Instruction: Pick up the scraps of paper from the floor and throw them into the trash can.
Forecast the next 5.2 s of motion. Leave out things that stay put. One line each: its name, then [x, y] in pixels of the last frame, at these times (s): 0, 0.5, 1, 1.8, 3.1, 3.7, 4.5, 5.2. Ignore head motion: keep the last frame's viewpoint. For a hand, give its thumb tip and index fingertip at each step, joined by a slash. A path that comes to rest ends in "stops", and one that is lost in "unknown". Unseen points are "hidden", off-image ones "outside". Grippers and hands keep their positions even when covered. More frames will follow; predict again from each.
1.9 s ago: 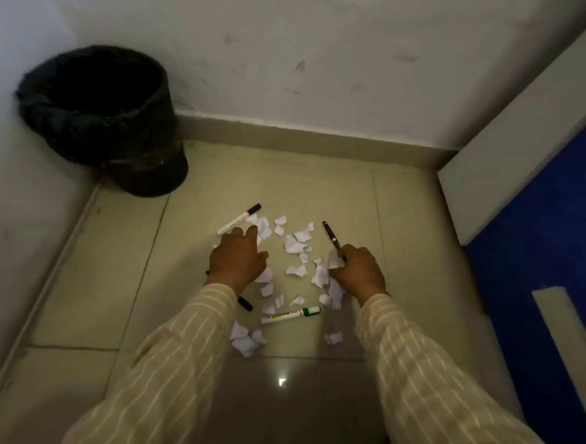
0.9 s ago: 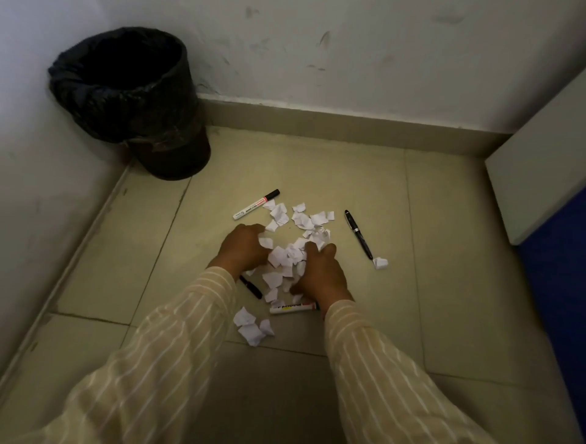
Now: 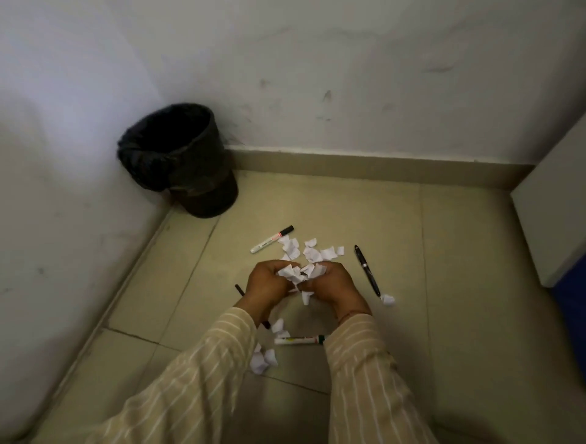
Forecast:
bunch of white paper scraps: [301, 276] [276, 257] [188, 138] hidden hidden hidden hidden hidden
bunch of white paper scraps: [263, 359] [263, 359] [263, 359] [263, 359] [268, 352] [284, 314] [292, 301] [307, 299]
left hand: [299, 282]/[303, 273] [279, 260]/[278, 254] [171, 145]/[179, 137] [178, 112]/[174, 100] [256, 383]/[269, 311] [267, 314]/[273, 272] [271, 317]/[284, 266] [277, 290]/[294, 262]
right hand: [296, 290]/[300, 282] [274, 274]/[278, 269] [180, 148]/[178, 152] [249, 194]/[251, 186] [281, 334]/[295, 320] [297, 319]/[304, 306] [282, 320]/[309, 306] [343, 380]/[352, 387]

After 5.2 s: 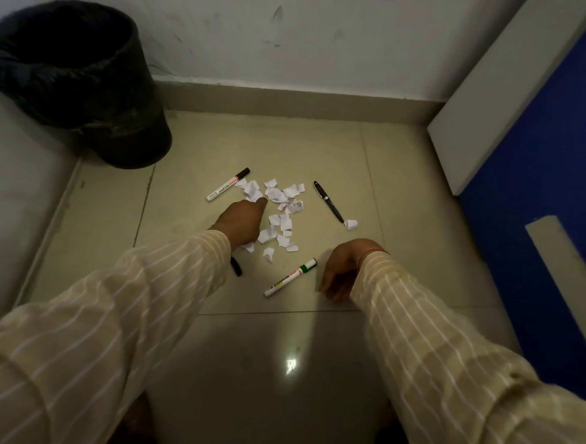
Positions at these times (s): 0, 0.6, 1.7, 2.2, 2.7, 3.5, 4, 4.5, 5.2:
bunch of white paper scraps: [276, 237] [273, 235] [271, 237] [267, 245] [263, 242] [168, 41] [27, 21] hidden hidden
left hand: [248, 231]/[260, 202] [249, 224]/[248, 201] [267, 246]/[270, 220] [247, 267]/[266, 217] [261, 239]/[262, 227] [174, 77]/[185, 65] outside [185, 46]/[197, 49] [260, 205]/[268, 191]
right hand: [328, 294]/[333, 300] [294, 232]/[296, 238] [276, 244]/[274, 230] [272, 259]/[270, 229] [263, 250]/[265, 236] [178, 98]/[175, 72] [45, 6]/outside [202, 93]/[208, 84] [281, 205]/[287, 201]

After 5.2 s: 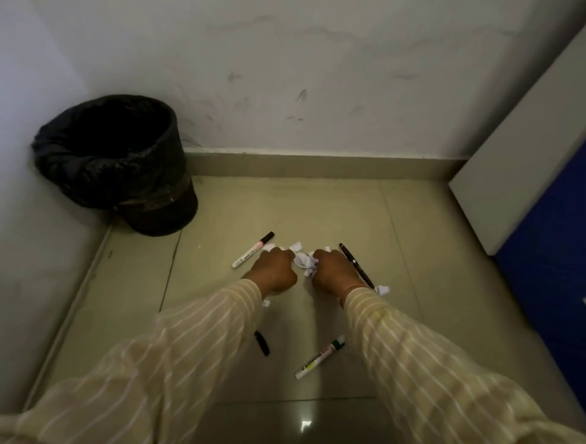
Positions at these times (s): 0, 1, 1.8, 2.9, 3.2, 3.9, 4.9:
bunch of white paper scraps: [304, 261] [293, 294] [291, 263] [110, 115] hidden hidden hidden
left hand: [288, 275]/[294, 257] [284, 301]/[285, 258] [274, 274]/[286, 267] [85, 119]/[97, 102] [176, 133]/[188, 124] [278, 281]/[289, 265] [277, 290]/[279, 259]
right hand: [309, 273]/[315, 267] [312, 294]/[311, 268] [287, 279]/[289, 269] [115, 126]/[108, 113] [179, 145]/[181, 134] [365, 303]/[371, 297] [300, 271]/[290, 259]

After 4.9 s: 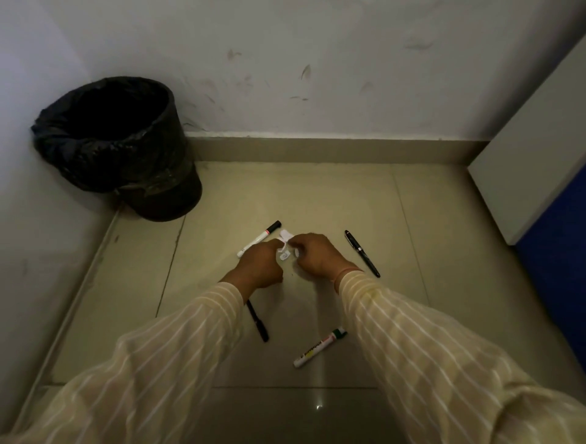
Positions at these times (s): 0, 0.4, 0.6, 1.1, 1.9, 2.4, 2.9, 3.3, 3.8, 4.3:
small bunch of white paper scraps: [287, 244] [288, 255] [290, 263] [299, 266] [280, 214] [138, 57] hidden hidden hidden hidden
left hand: [277, 276]/[281, 245] [283, 265]/[283, 239] [281, 263]/[276, 231] [299, 283]/[290, 264] [272, 228]/[274, 221] [104, 52]/[116, 46] [76, 41]/[84, 53] [271, 203]/[275, 203] [280, 243]/[277, 263] [255, 213]/[260, 235]
right hand: [301, 258]/[292, 246] [294, 266]/[290, 238] [296, 268]/[292, 255] [295, 283]/[300, 254] [282, 230]/[283, 220] [123, 70]/[125, 65] [124, 89]/[124, 82] [271, 211]/[276, 213] [287, 285]/[290, 285] [278, 237]/[280, 240]

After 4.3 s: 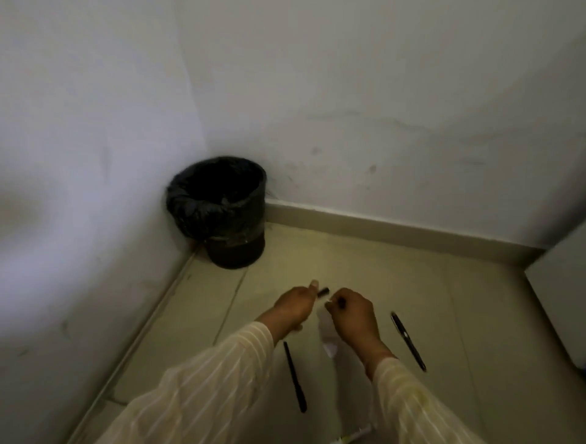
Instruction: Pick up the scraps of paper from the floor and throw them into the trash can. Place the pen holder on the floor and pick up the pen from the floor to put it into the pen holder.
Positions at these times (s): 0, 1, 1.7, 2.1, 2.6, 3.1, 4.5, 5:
cream octagonal pen holder: hidden hidden hidden hidden hidden hidden [389, 223] [359, 321]
single white paper scrap: [331, 349] [331, 349] [312, 298] [235, 170] hidden hidden hidden hidden
left hand: [314, 279]/[313, 299] [262, 160]/[277, 182] [301, 231]/[309, 246] [188, 129]/[216, 145] [216, 118]/[245, 136] outside [338, 184]/[366, 197] [326, 278]/[339, 289]
right hand: [329, 304]/[332, 308] [284, 246]/[287, 246] [315, 304]/[313, 303] [238, 169]/[235, 166] [295, 141]/[291, 152] outside [451, 199]/[422, 203] [396, 300]/[377, 312]

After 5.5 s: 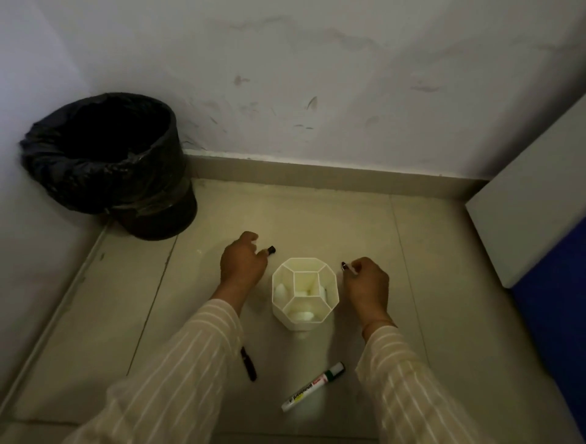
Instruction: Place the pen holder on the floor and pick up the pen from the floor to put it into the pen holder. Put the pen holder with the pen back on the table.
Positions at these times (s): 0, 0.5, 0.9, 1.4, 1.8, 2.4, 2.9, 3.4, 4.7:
white marker with black cap: [260, 255] [255, 237] [258, 251] [279, 282] [288, 286] [288, 286] [288, 286] [288, 286] hidden
white marker with green cap: [313, 386] [313, 386] [313, 386] [313, 386] [326, 388] [335, 282] [332, 302] [332, 302] hidden
black pen with silver clip: [355, 275] [368, 253] [315, 256] [320, 267] [320, 267] [320, 267] [320, 267] [320, 267] hidden
slim black pen: [245, 357] [245, 357] [245, 357] [245, 357] [239, 353] [235, 287] [297, 301] [291, 309] hidden
left hand: [267, 251]/[257, 240] [261, 242]/[251, 233] [264, 261]/[262, 242] [292, 284]/[280, 271] [245, 307]/[224, 293] [236, 278]/[234, 272] [295, 302]/[304, 294] [257, 253]/[278, 216] unknown
right hand: [348, 271]/[349, 273] [373, 241]/[374, 246] [312, 245]/[320, 245] [345, 322]/[354, 327] [332, 363]/[339, 364] [355, 260]/[353, 278] [368, 256]/[359, 280] [346, 303]/[340, 309] unknown

